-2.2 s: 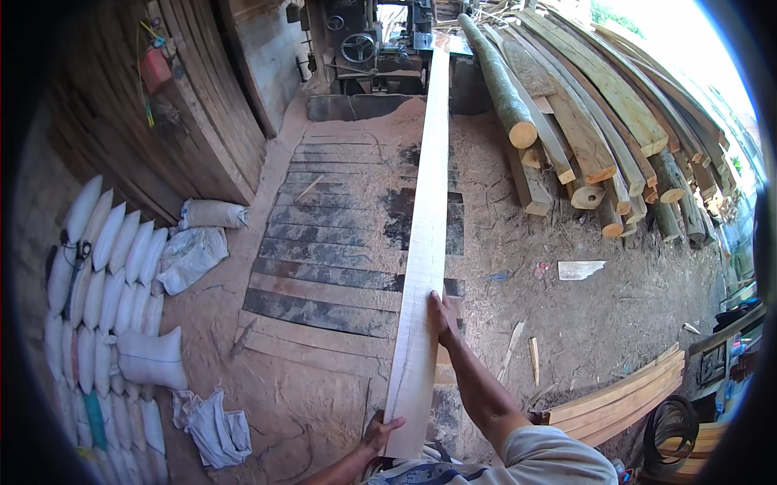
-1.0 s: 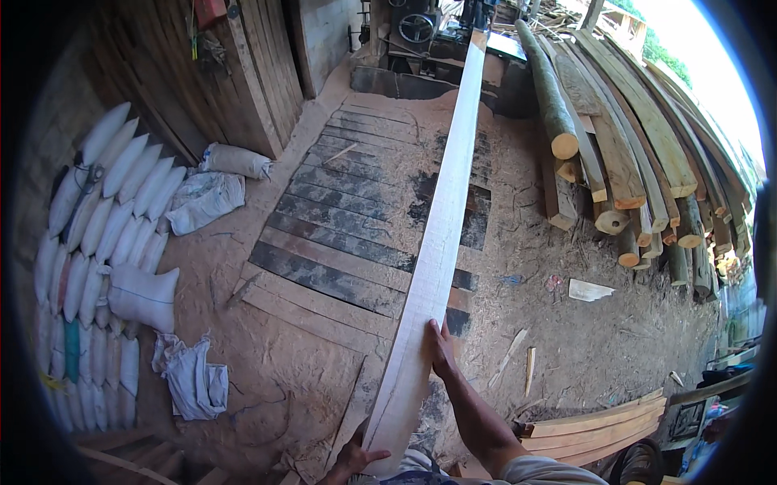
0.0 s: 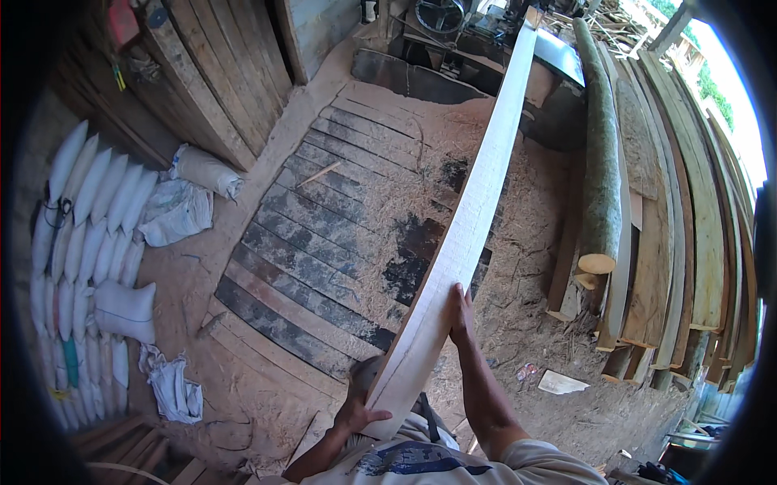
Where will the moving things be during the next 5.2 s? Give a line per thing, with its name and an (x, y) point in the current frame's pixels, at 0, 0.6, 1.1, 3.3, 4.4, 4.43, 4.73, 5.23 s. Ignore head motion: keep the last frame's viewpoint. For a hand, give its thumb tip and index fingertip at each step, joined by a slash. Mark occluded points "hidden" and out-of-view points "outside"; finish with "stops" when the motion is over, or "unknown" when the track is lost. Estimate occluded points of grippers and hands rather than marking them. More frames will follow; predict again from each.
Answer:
long pale sawn plank: (477, 206) (507, 112) (516, 83) (550, 39) (569, 102) (569, 103) (570, 108) (561, 99)
small round saw fence knob: hidden (494, 44) (494, 44) (481, 73) (497, 62) (497, 63) (496, 60) (494, 55)
left hand: (390, 414)/(376, 387) (475, 238)/(461, 233) (503, 149)/(491, 149) (469, 63)/(468, 69) (489, 55)/(487, 58) (489, 55)/(488, 57) (490, 54)/(489, 59) (501, 55)/(497, 48)
right hand: (460, 285)/(459, 279) (505, 149)/(503, 154) (519, 103)/(517, 107) (527, 154)/(523, 159) (563, 176)/(583, 168) (563, 183)/(584, 174) (563, 217)/(586, 205) (554, 225)/(577, 213)

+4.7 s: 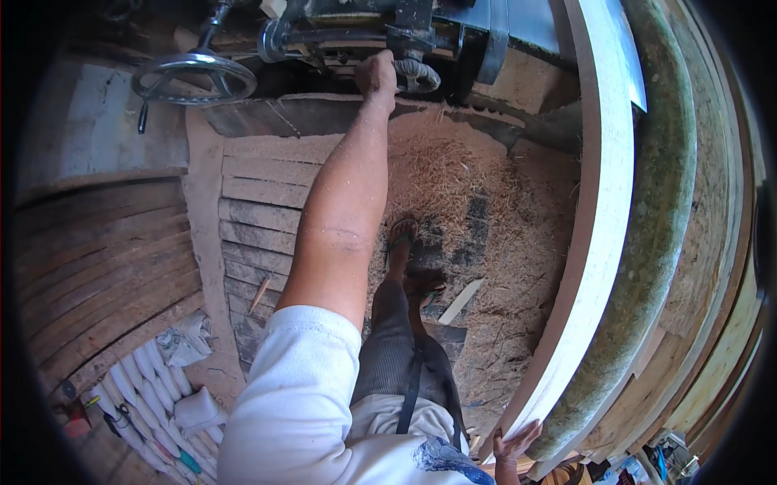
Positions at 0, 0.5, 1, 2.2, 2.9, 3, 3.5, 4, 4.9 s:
long pale sawn plank: (605, 194) (594, 142) (581, 199) outside outside outside outside outside outside
small round saw fence knob: (410, 75) (395, 86) (400, 82) stops
left hand: (392, 54)/(396, 62) (418, 61)/(402, 40) (465, 392)/(456, 381) outside outside outside outside outside outside
right hand: (499, 435)/(539, 423) (492, 429)/(530, 415) (513, 392)/(517, 370) (406, 479)/(396, 475) outside outside outside outside outside/(376, 481)

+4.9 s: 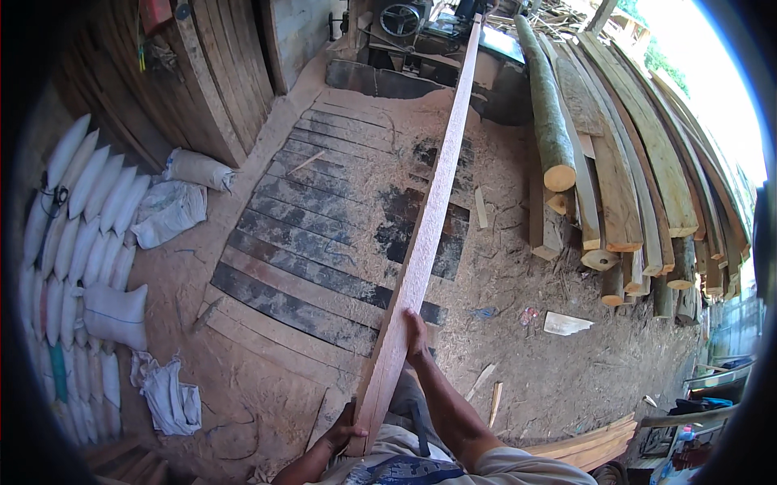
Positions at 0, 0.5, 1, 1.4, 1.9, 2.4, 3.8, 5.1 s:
long pale sawn plank: (435, 206) (461, 96) (469, 54) (474, 34) (474, 22) (478, 6) outside hidden
left hand: (365, 435)/(366, 404) (400, 339)/(396, 319) (430, 226)/(425, 223) (452, 148)/(444, 156) (461, 102)/(453, 113) (470, 66)/(469, 73) (424, 113)/(417, 121) (381, 159)/(373, 166)
right hand: (411, 312)/(402, 308) (435, 226)/(427, 230) (453, 153)/(446, 158) (463, 112)/(456, 119) (468, 82)/(461, 87) (477, 63)/(476, 67) (481, 84)/(473, 90) (491, 169)/(488, 174)

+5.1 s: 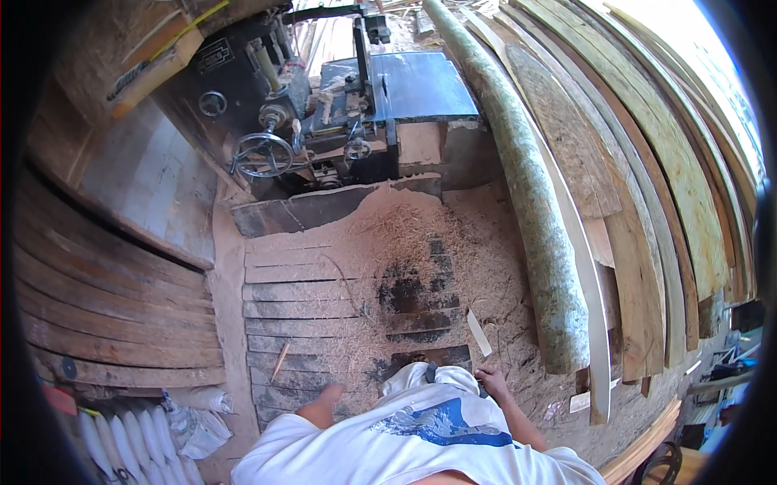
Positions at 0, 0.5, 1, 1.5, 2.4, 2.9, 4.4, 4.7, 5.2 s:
pale beam with rough orange end: (566, 206) (566, 206) (584, 244) (567, 206) (572, 222) (580, 207) (469, 230) (466, 200) (453, 157)
left hand: (349, 388)/(345, 393) (425, 303)/(419, 307) (397, 342)/(392, 346) (474, 297)/(465, 298) (495, 334)/(485, 332) (487, 310)/(478, 311) (495, 210)/(497, 224) (475, 239)/(475, 250) (456, 306)/(446, 304)
right hand: (477, 373)/(475, 372) (530, 398)/(525, 401) (608, 402)/(609, 409) (585, 433)/(574, 435) (592, 423)/(577, 422) (599, 422)/(587, 417) (527, 383)/(521, 359) (503, 375)/(504, 368) (494, 414)/(481, 419)

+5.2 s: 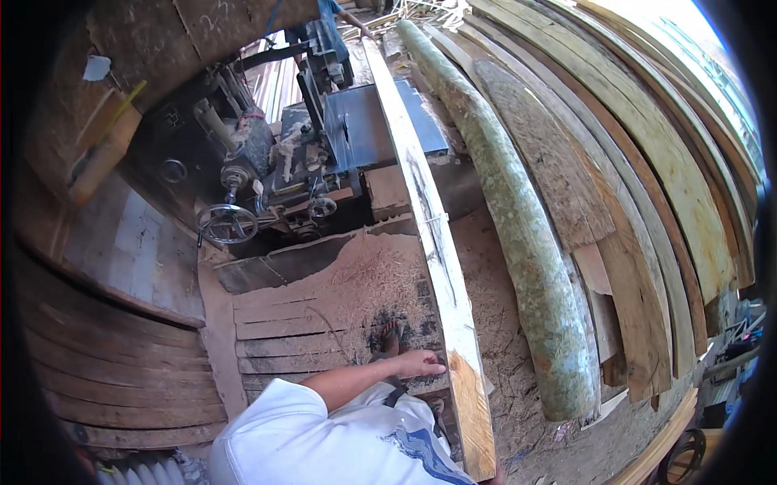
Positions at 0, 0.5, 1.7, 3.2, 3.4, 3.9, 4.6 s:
pale beam with rough orange end: (427, 206) (419, 173) (403, 129) (423, 189) stops
left hand: (442, 368)/(433, 363) (330, 211)/(323, 209) (303, 215)/(320, 217) (317, 201)/(321, 206) (315, 198)/(320, 202) (310, 198)/(306, 204) (335, 231)/(323, 224)
right hand: (495, 457)/(483, 462) (462, 285)/(480, 274) (389, 178)/(407, 164) (331, 201)/(328, 207) (327, 199)/(328, 204) (319, 207)/(332, 212) (375, 315)/(380, 299)

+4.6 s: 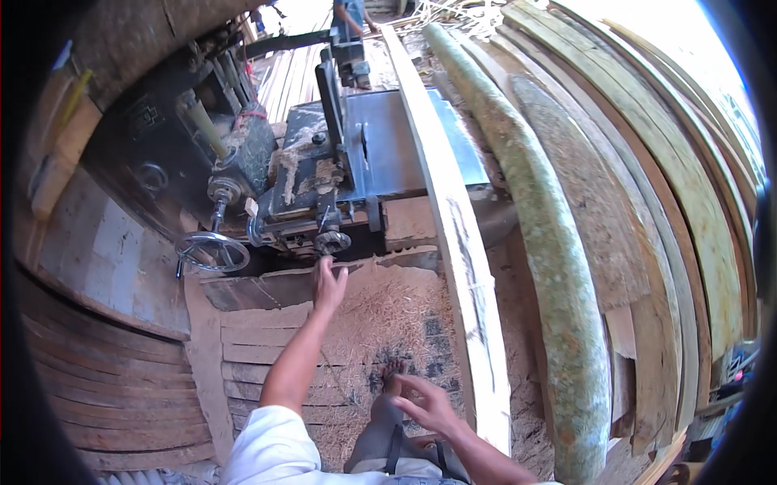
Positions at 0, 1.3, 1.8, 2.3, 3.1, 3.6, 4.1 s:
pale beam with rough orange end: (452, 206) outside outside outside outside outside (421, 436)
left hand: (346, 276)/(330, 265) outside unknown
right hand: (398, 399)/(403, 376) outside outside unknown

